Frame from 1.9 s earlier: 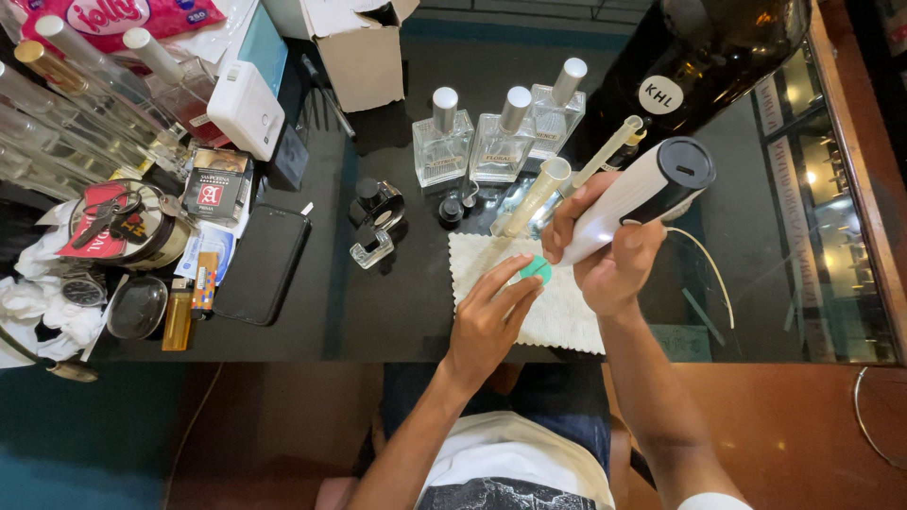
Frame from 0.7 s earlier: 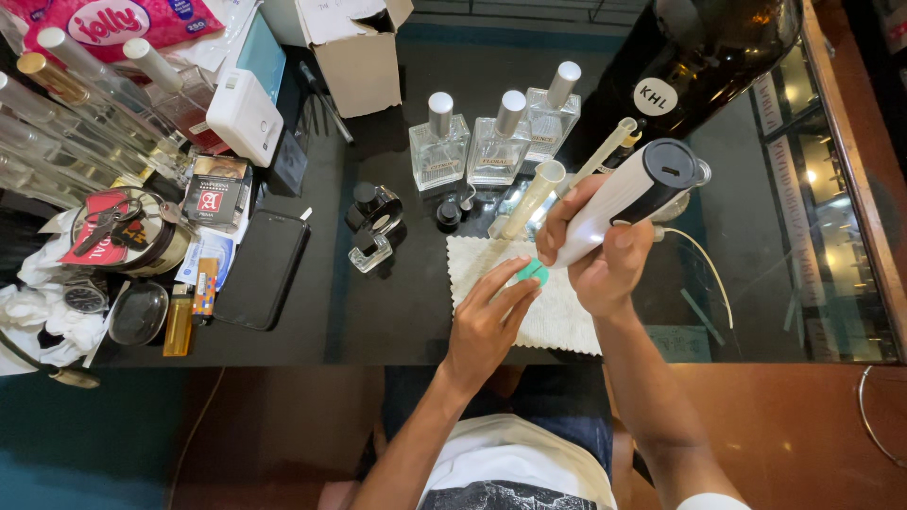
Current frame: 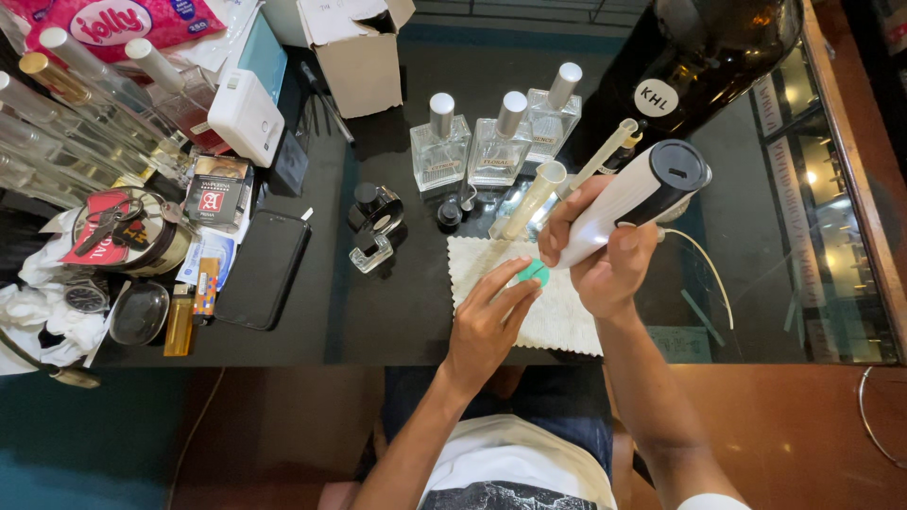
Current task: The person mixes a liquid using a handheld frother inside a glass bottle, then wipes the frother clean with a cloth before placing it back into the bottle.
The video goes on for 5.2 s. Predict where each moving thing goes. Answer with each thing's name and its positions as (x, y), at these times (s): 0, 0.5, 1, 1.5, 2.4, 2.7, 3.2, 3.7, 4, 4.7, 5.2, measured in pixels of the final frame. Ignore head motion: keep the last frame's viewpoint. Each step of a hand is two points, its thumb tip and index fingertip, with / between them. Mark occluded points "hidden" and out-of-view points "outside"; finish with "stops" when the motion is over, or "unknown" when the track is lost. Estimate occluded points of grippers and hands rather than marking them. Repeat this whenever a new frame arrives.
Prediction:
white handheld frother: (625, 201) (615, 202) (623, 201) (617, 202) (620, 203) (611, 204) (616, 204) (619, 203) (617, 220) (632, 204) (616, 205)
right hand: (631, 230)/(567, 202) (623, 229)/(561, 204) (631, 230)/(566, 204) (629, 230)/(564, 202) (630, 232)/(565, 204) (624, 230)/(561, 206) (626, 231)/(562, 205) (628, 230)/(568, 203) (618, 250)/(564, 215) (640, 235)/(575, 204) (624, 232)/(562, 205)

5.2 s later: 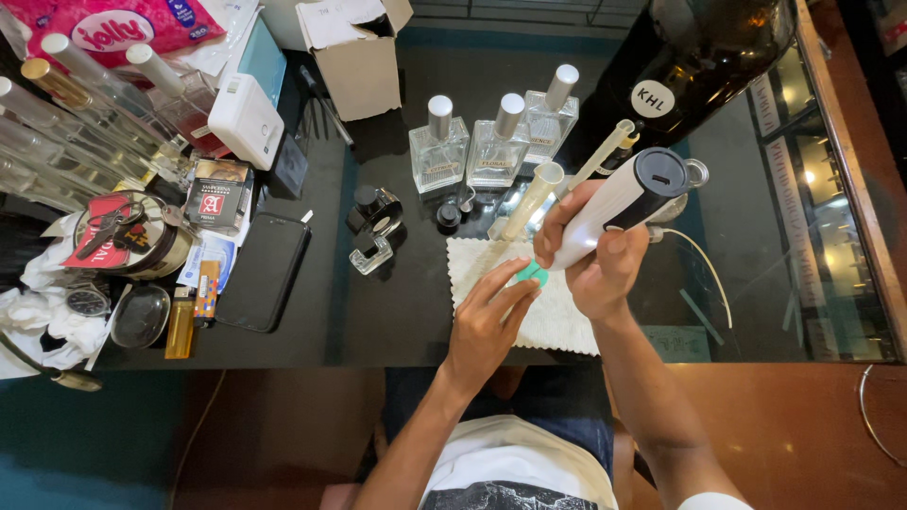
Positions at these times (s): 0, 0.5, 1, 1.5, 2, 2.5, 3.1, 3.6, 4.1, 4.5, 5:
white handheld frother: (612, 205) (625, 204) (613, 205) (611, 206) (627, 207) (615, 206) (615, 206) (617, 206) (617, 205) (618, 200) (654, 172)
left hand: (536, 288)/(539, 281) (537, 289)/(539, 282) (537, 288)/(540, 282) (536, 288)/(539, 282) (536, 288)/(538, 281) (536, 288)/(538, 283) (536, 287)/(538, 282) (537, 288)/(539, 281) (536, 289)/(539, 282) (535, 288)/(528, 274) (535, 289)/(521, 262)
right hand: (621, 232)/(560, 206) (633, 236)/(567, 205) (621, 230)/(560, 204) (620, 231)/(558, 207) (637, 235)/(574, 206) (622, 235)/(563, 210) (623, 234)/(561, 209) (625, 236)/(564, 209) (622, 231)/(564, 207) (620, 227)/(568, 193) (654, 211)/(616, 142)

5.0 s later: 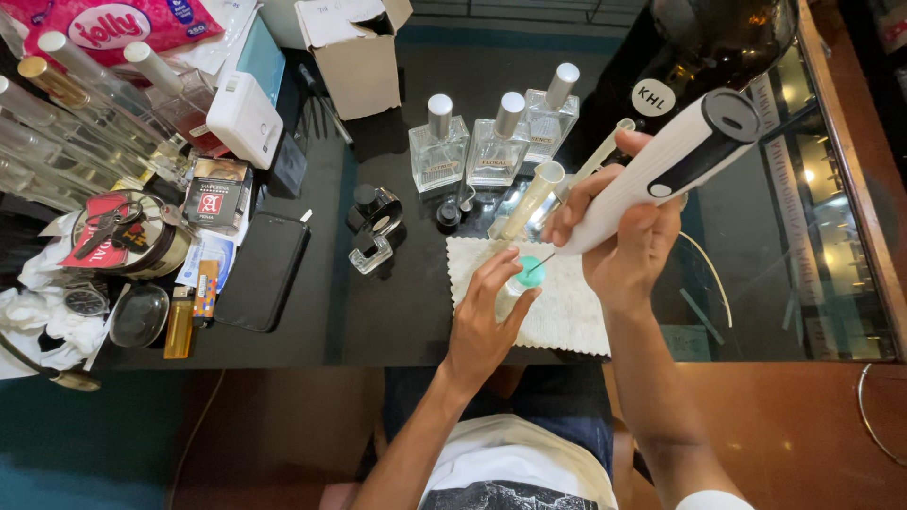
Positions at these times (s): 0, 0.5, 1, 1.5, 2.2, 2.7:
white handheld frother: (656, 170) (685, 163) (702, 160) (726, 153) (728, 154) (771, 157)
small green disc lid: (529, 271) (532, 269) (531, 266) (530, 262) (531, 262) (549, 257)
right hand: (655, 209)/(618, 140) (694, 196)/(659, 120) (720, 190)/(666, 120) (749, 179)/(701, 120) (701, 173)/(692, 142) (756, 171)/(741, 141)

